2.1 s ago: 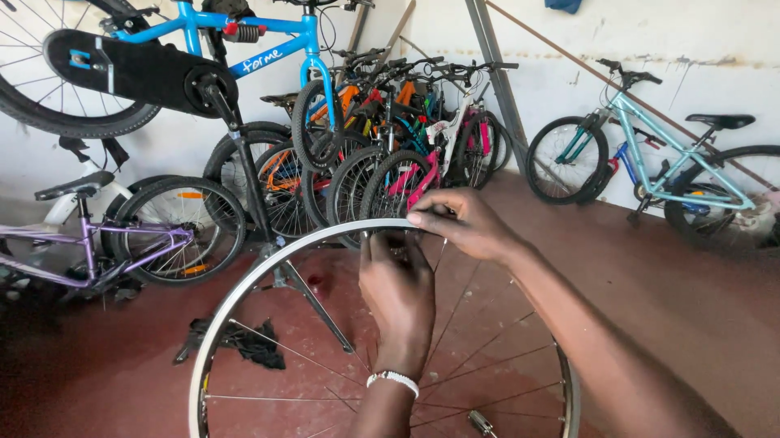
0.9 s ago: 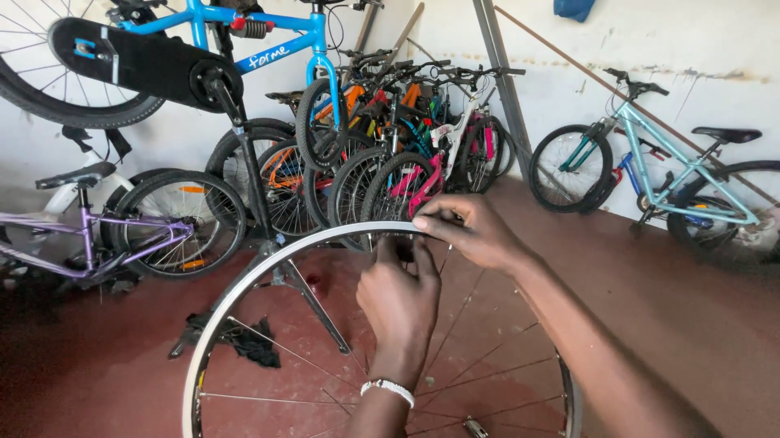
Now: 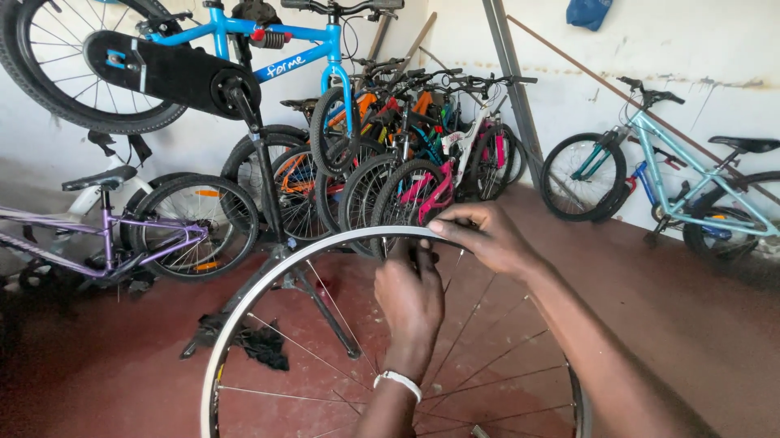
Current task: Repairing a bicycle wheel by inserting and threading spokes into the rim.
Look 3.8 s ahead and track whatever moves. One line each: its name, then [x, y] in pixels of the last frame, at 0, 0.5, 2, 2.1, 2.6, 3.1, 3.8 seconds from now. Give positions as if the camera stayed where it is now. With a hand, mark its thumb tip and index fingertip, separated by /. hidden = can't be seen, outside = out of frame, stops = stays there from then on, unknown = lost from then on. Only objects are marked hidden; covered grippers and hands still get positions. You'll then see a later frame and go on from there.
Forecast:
silver-rimmed spoked bicycle wheel: [396, 369] [394, 372] [393, 368] [393, 366] [396, 363] [398, 372] [394, 387]
left hand: [419, 244]/[424, 259] [423, 248]/[422, 256] [430, 250]/[428, 257] [425, 251]/[420, 251] [427, 246]/[431, 254] [419, 269]/[429, 267] [380, 409]/[377, 407]
right hand: [428, 225]/[424, 230] [428, 226]/[424, 229] [434, 226]/[432, 231] [434, 228]/[432, 233] [438, 226]/[435, 229] [440, 231]/[437, 234] [449, 233]/[441, 227]

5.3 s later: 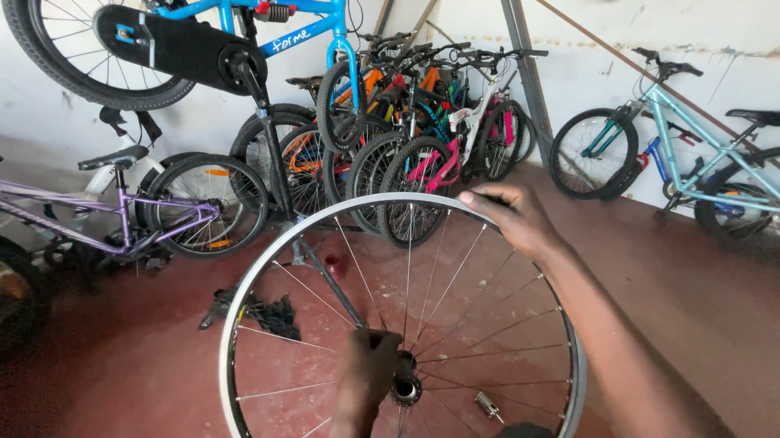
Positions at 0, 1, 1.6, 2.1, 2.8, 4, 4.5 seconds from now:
silver-rimmed spoked bicycle wheel: [402, 347] [398, 333] [391, 326] [386, 310] [384, 306] [381, 312] [390, 308]
left hand: [399, 341]/[388, 358] [396, 175]/[412, 186] [396, 176]/[402, 200] [401, 176]/[406, 205] [370, 178]/[408, 181] [378, 182]/[414, 185] [382, 181]/[414, 185]
right hand: [464, 201]/[457, 195] [542, 214]/[535, 215] [468, 160]/[463, 159] [454, 168]/[443, 163] [452, 140]/[442, 164] [468, 176]/[461, 171] [472, 164]/[466, 167]

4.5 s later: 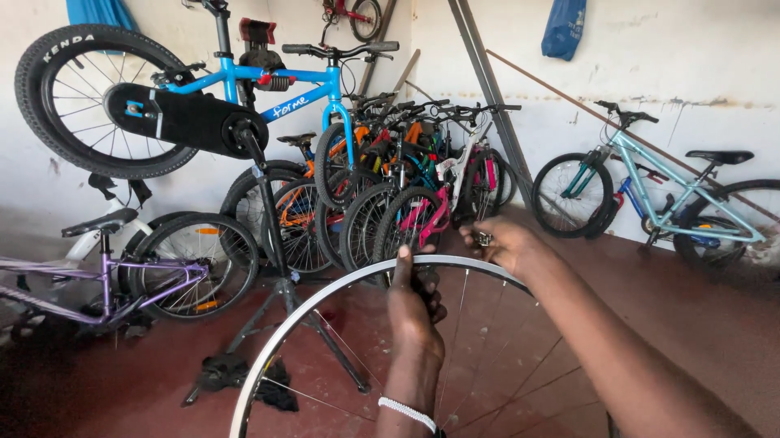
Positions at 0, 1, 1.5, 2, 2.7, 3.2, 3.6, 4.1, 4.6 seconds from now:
small metal spoke nipples: [484, 240] [480, 238] [474, 233] [474, 231] [460, 223] hidden hidden hidden hidden
left hand: [403, 248]/[434, 250] [403, 246]/[433, 246] [401, 246]/[432, 246] [404, 246]/[434, 245] [402, 246]/[433, 277] [414, 257]/[427, 277] [425, 269]/[429, 268] [427, 240]/[427, 239] [418, 242]/[425, 246]
right hand: [479, 221]/[473, 224] [459, 219]/[458, 220] [450, 216]/[449, 216] [452, 219]/[447, 215] [435, 250]/[424, 242] [434, 252]/[424, 246] [435, 251]/[423, 247] [437, 236]/[428, 227] [437, 247]/[427, 233]

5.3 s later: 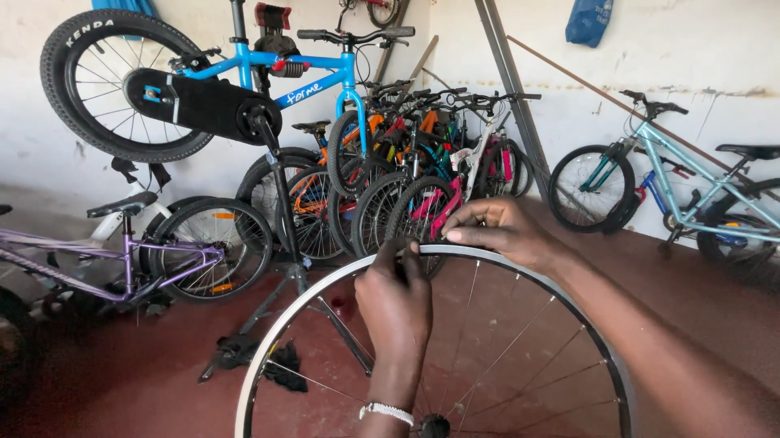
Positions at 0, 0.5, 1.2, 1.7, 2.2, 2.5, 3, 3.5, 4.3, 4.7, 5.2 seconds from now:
right hand: [450, 239]/[444, 230] [445, 245]/[436, 241] [449, 248]/[435, 244] [443, 244]/[427, 238] [447, 248]/[434, 245] [440, 248]/[436, 250] [441, 247]/[435, 250] [451, 250]/[439, 246] [447, 247]/[434, 247] [443, 248]/[429, 246] [446, 230]/[438, 232]

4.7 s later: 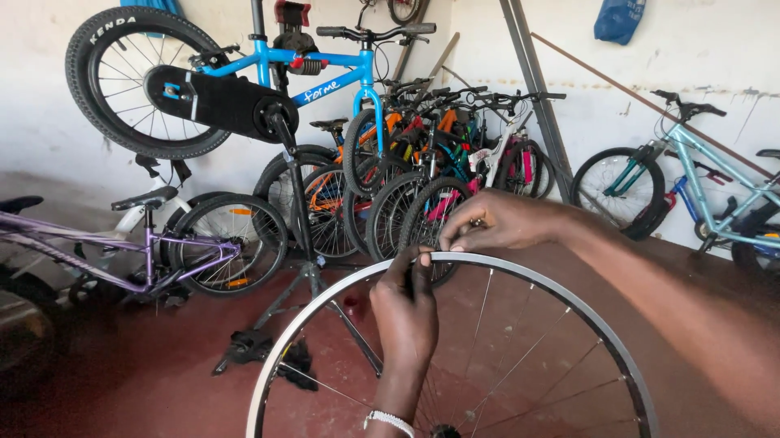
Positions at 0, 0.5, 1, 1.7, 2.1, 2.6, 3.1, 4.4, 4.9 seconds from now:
left hand: [421, 256]/[433, 255] [433, 251]/[436, 254] stops
right hand: [458, 255]/[443, 252] [462, 237]/[453, 238] [443, 237]/[433, 231] [446, 238]/[433, 230] [446, 245]/[436, 235] [444, 244]/[439, 239] [443, 239]/[445, 241] [459, 255]/[449, 248] [460, 255]/[447, 249]

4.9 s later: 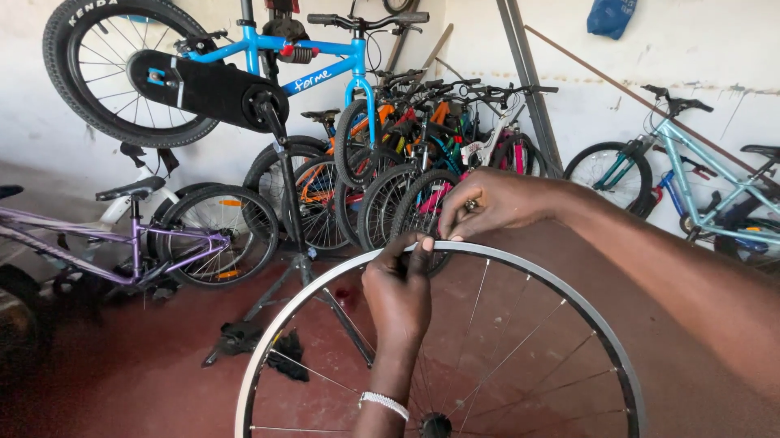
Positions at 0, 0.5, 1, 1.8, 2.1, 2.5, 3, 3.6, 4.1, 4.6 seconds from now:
silver-rimmed spoked bicycle wheel: [439, 374] [440, 377] [441, 378] [437, 376] [437, 379] [434, 376] [435, 391] stops
small metal spoke nipples: [470, 206] [483, 216] [488, 223] hidden hidden hidden hidden hidden hidden hidden
left hand: [426, 242]/[428, 238] [426, 244]/[428, 241] [424, 243]/[427, 240] [425, 242]/[426, 240] [423, 246]/[426, 241] [401, 262]/[398, 263] [438, 267]/[447, 262] stops
right hand: [452, 245]/[438, 239] [457, 242]/[441, 235] [459, 241]/[440, 237] [453, 259]/[445, 243] [452, 257]/[446, 245] [450, 258]/[443, 242] [453, 264]/[450, 248] [451, 264]/[447, 251] stops

